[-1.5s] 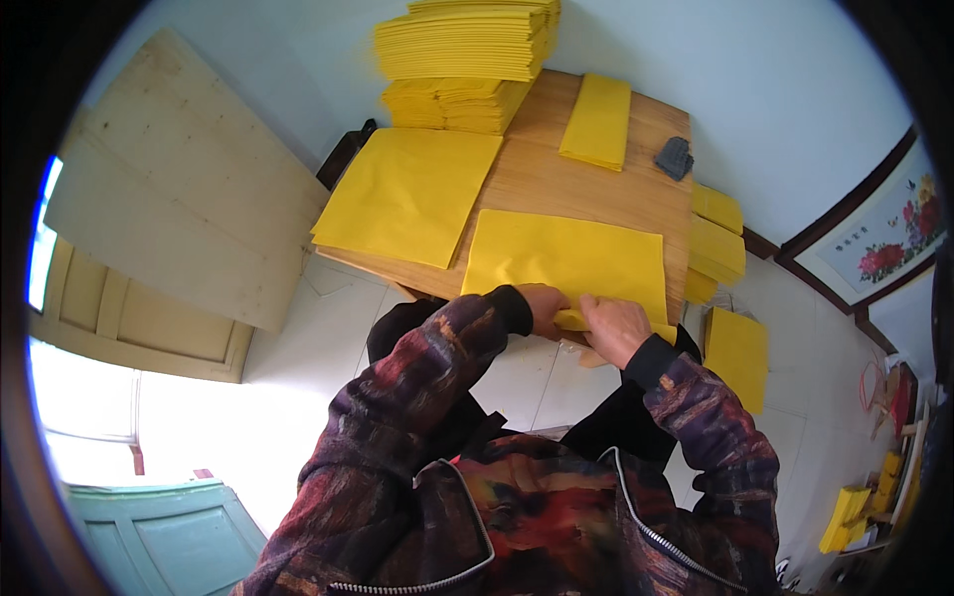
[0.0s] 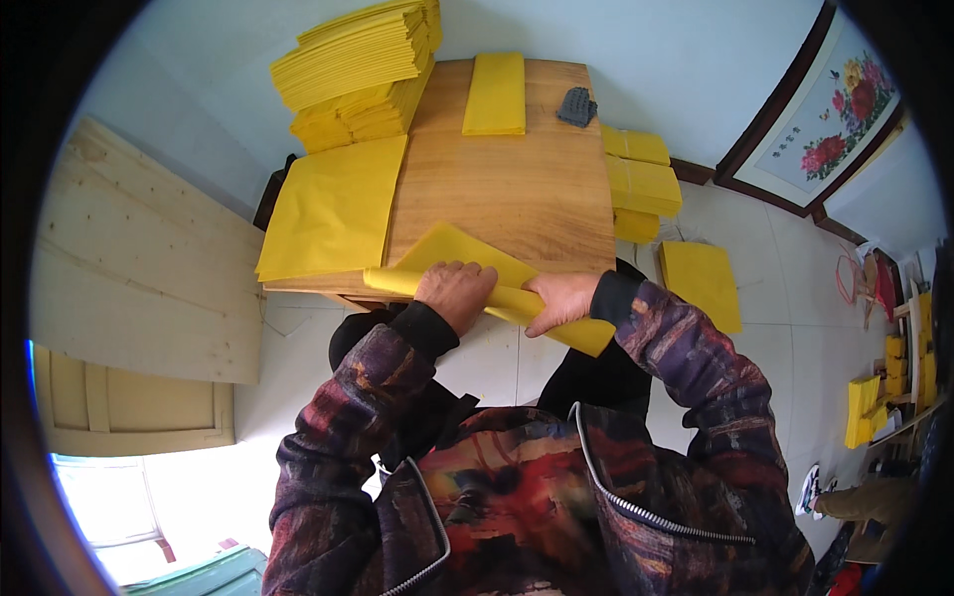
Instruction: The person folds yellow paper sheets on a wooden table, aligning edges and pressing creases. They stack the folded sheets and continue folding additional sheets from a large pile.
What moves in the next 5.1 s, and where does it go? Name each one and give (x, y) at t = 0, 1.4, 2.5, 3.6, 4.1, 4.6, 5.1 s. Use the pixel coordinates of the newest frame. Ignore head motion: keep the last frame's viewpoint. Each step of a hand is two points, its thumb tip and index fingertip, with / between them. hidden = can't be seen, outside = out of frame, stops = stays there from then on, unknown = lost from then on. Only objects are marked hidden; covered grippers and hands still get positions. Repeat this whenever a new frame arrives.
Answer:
yellow paper sheets: (492, 288) (485, 341) (476, 347) (416, 285) (455, 257) (504, 286) (420, 267)
left hand: (479, 309)/(474, 292) (452, 366)/(453, 344) (451, 364)/(456, 342) (468, 326)/(467, 320) (479, 311)/(466, 295) (505, 326)/(486, 314) (461, 284)/(450, 281)
right hand: (531, 332)/(537, 308) (528, 355)/(532, 318) (524, 390)/(525, 366) (477, 392)/(476, 375) (538, 243)/(530, 215) (485, 314)/(469, 170) (554, 255)/(553, 211)

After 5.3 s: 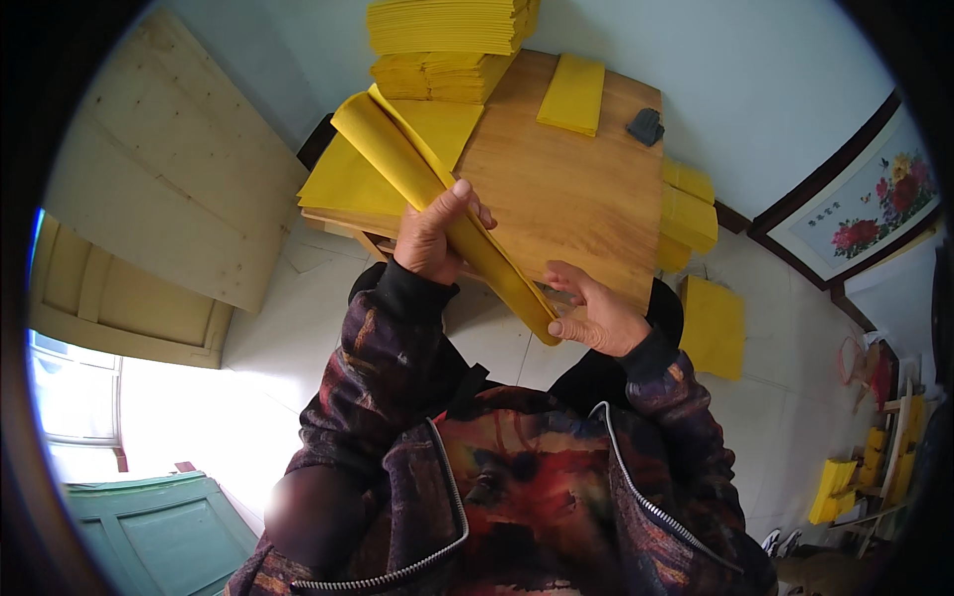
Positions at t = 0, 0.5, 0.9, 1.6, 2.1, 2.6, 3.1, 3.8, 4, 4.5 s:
yellow paper sheets: (455, 223) (450, 219) (439, 215) (469, 250) (469, 256) (470, 266) (481, 268) (505, 264) (536, 235) (546, 207)
left hand: (468, 189)/(468, 199) (473, 199)/(475, 209) (473, 205)/(473, 214) (473, 217)/(481, 226) (465, 228)/(480, 228) (456, 219)/(467, 225) (461, 220)/(476, 213) (477, 215)/(499, 200) (510, 209)/(532, 197) (528, 284)/(531, 278)
right hand: (551, 322)/(550, 262) (507, 328)/(519, 300) (510, 322)/(522, 303) (513, 370)/(513, 362) (515, 379)/(518, 370) (507, 352)/(507, 334) (522, 308)/(508, 317) (536, 305)/(525, 300) (577, 266)/(581, 269) (599, 182)/(594, 182)

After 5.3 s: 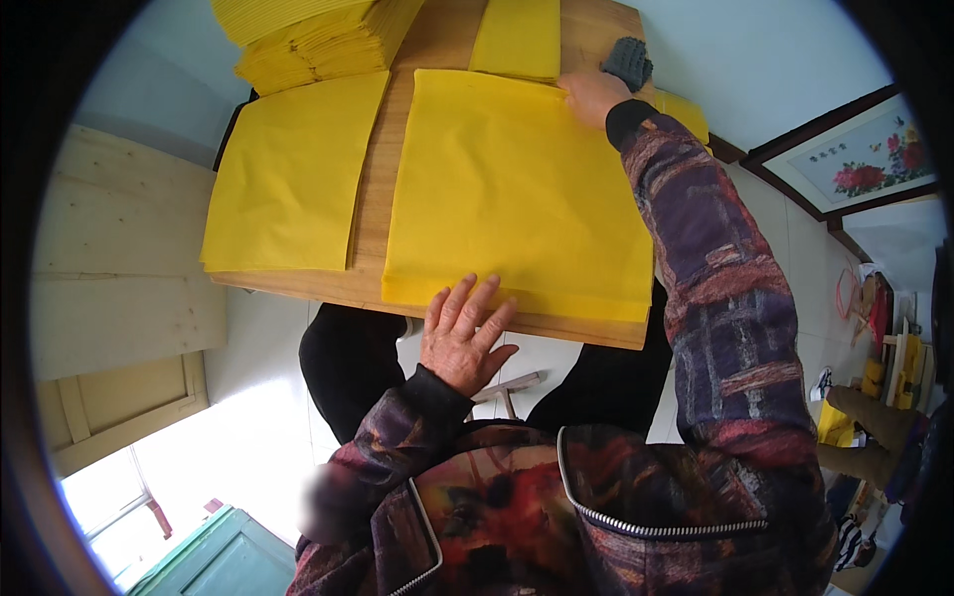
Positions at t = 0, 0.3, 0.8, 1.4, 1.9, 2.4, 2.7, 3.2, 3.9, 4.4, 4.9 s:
left hand: (509, 348)/(512, 304) (501, 344)/(510, 298) (498, 338)/(513, 297) (479, 322)/(502, 285) (491, 324)/(495, 272) (402, 219)/(379, 196) (401, 219)/(380, 193) (394, 203)/(376, 177) (476, 327)/(482, 281) (483, 325)/(482, 276) (487, 291)/(477, 253)
right hand: (574, 98)/(564, 91) (572, 92)/(560, 87) (570, 91)/(571, 68) (543, 302)/(552, 269) (623, 241)/(639, 217) (629, 239)/(640, 220) (633, 233)/(644, 214) (635, 213)/(643, 194) (605, 252)/(592, 240) (605, 251)/(595, 231) (588, 252)/(585, 220)

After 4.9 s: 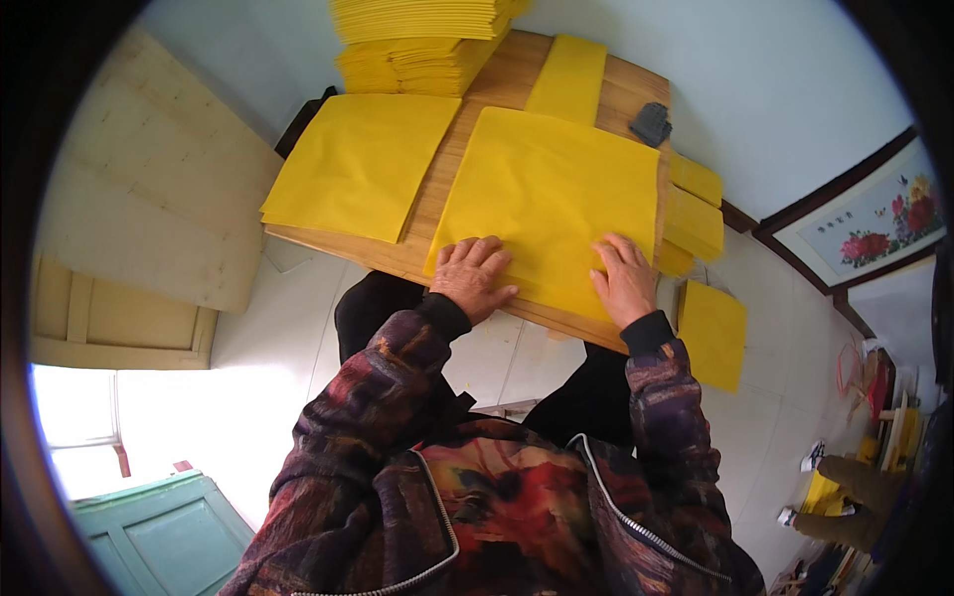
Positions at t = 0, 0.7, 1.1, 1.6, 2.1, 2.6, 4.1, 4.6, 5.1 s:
yellow paper sheets: (550, 209) (552, 228) (550, 238) (549, 243) (547, 244) (548, 246) (549, 222) stops
left hand: (508, 291)/(506, 257) (479, 311)/(488, 274) (434, 291)/(457, 268) (423, 287)/(442, 274) (420, 293)/(442, 277) (414, 276)/(445, 252) (438, 221)/(427, 228) (444, 216)/(432, 221) (444, 215)/(432, 217)
right hand: (599, 273)/(600, 245) (585, 329)/(609, 291) (581, 355)/(603, 304) (604, 370)/(605, 314) (616, 355)/(612, 319) (626, 352)/(613, 323) (636, 264)/(644, 270) stops

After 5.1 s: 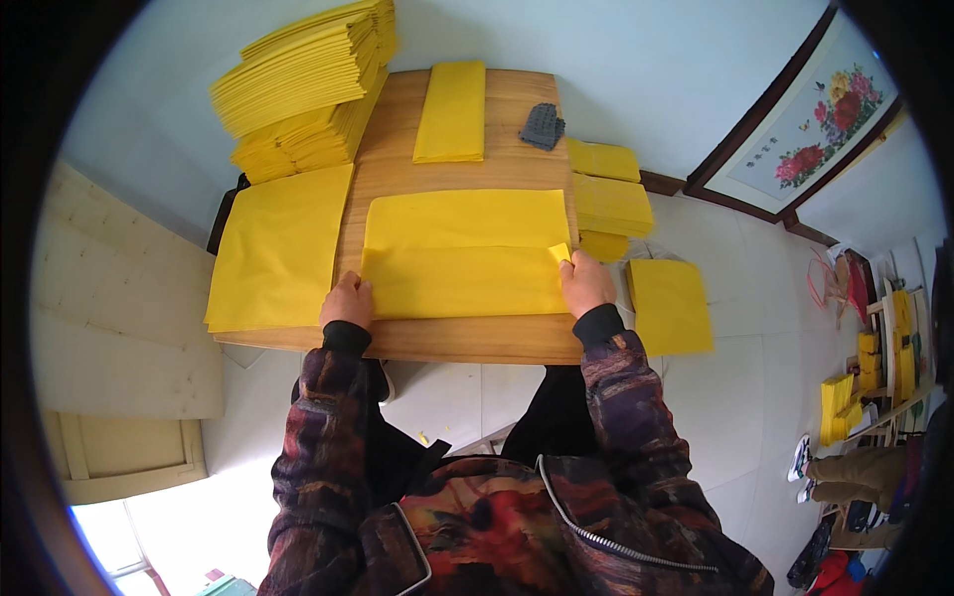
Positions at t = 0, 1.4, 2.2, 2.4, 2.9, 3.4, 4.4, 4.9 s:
yellow paper sheets: (467, 253) (466, 252) (468, 252) (471, 249) (468, 253) (470, 253) (472, 257) (472, 277)
left hand: (367, 282)/(358, 286) (371, 282)/(358, 282) (414, 282)/(387, 248) (408, 284)/(382, 250) unknown
right hand: (562, 263)/(572, 268) (501, 290)/(519, 247) (496, 294)/(519, 249) (414, 311)/(419, 270) (540, 281)/(563, 243) (480, 304)/(493, 258) (517, 354)/(527, 300) (492, 388)/(486, 352)

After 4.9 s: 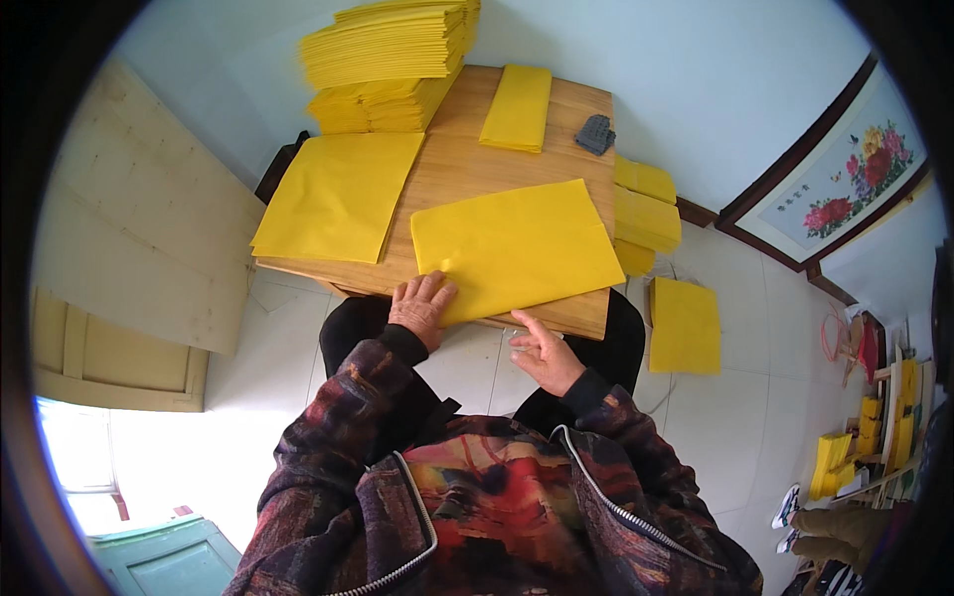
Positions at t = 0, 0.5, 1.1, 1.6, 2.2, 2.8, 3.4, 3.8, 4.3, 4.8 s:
yellow paper sheets: (514, 250) (521, 279) (510, 257) (510, 270) (511, 265) (512, 253) stops
left hand: (439, 328)/(453, 287) (486, 382)/(500, 347) (457, 339)/(459, 279) (421, 313)/(439, 286) (417, 296)/(423, 286) (415, 261)/(414, 254) (421, 245)/(409, 240) (427, 245)/(406, 243) (426, 245)/(407, 241) (428, 244)/(408, 236)
right hand: (516, 351)/(516, 317) (555, 332)/(554, 333) (559, 240)/(560, 227) (584, 345)/(589, 295) (598, 327)/(598, 306) (598, 280)/(598, 280) (596, 276)/(603, 282) (596, 273)/(608, 273) stops

